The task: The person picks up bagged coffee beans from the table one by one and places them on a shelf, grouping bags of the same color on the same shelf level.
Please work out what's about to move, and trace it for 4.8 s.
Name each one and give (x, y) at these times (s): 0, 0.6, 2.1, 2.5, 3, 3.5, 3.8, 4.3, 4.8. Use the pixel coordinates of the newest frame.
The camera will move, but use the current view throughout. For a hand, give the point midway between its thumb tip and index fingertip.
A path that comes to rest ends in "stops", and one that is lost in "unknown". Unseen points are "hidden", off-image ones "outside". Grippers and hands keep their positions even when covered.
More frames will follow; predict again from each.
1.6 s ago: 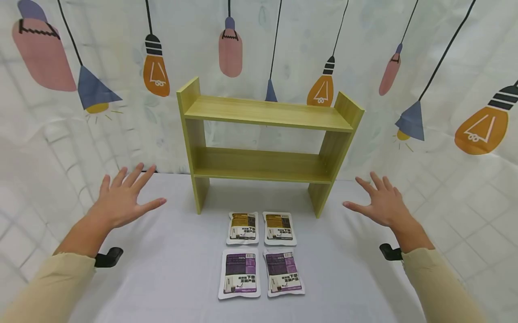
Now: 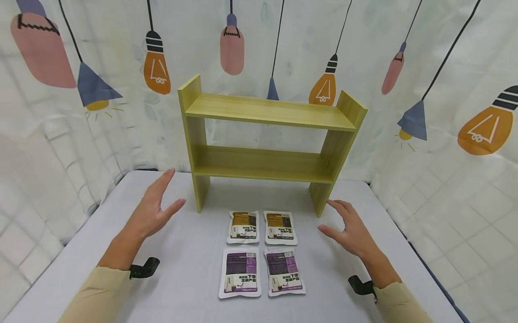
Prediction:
left hand: (169, 187) (172, 176) (182, 145) stops
right hand: (317, 216) (293, 221) (274, 224) (272, 226) (271, 228) stops

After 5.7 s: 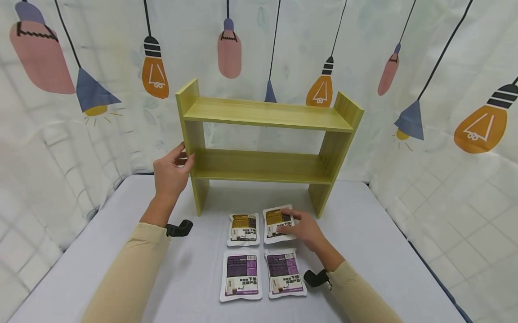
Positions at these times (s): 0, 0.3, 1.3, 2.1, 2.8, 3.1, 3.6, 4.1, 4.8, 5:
orange and white coffee bag: (279, 224) (280, 223) (284, 214) (291, 206) (298, 195) (303, 186) (306, 176) (310, 166) (314, 152) (315, 148)
right hand: (271, 223) (272, 220) (277, 212) (285, 204) (293, 192) (298, 182) (300, 172) (304, 162) (310, 147) (311, 143)

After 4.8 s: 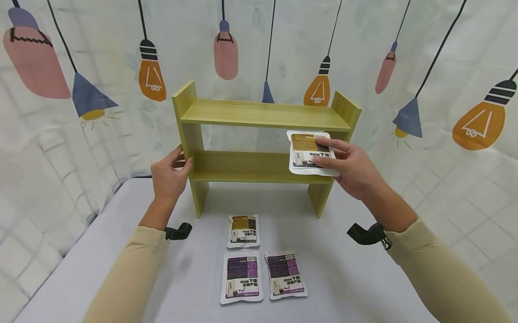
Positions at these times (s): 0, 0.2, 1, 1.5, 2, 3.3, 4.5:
orange and white coffee bag: (312, 153) (313, 148) (312, 133) (312, 129) (310, 126) (307, 119) (302, 114)
right hand: (308, 148) (309, 144) (309, 128) (308, 125) (306, 126) (304, 119) (301, 116)

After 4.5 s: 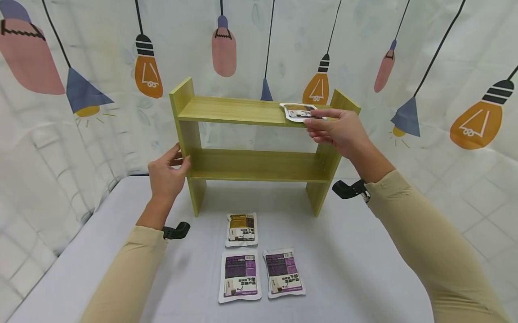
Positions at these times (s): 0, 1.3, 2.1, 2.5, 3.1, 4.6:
right hand: (301, 114) (300, 113) (297, 131) (290, 148) (276, 172) (247, 211)

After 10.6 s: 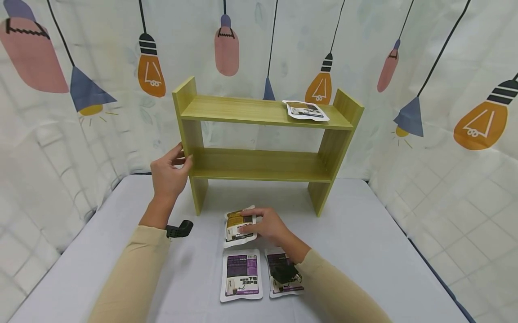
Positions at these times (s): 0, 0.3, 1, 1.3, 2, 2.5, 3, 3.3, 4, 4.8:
orange and white coffee bag: (240, 226) (242, 225) (244, 221) (244, 216) (245, 205) (243, 198) (242, 189) (240, 184) (237, 172) (235, 153)
right hand: (231, 226) (232, 224) (236, 219) (237, 213) (239, 202) (237, 195) (236, 185) (235, 180) (233, 168) (232, 147)

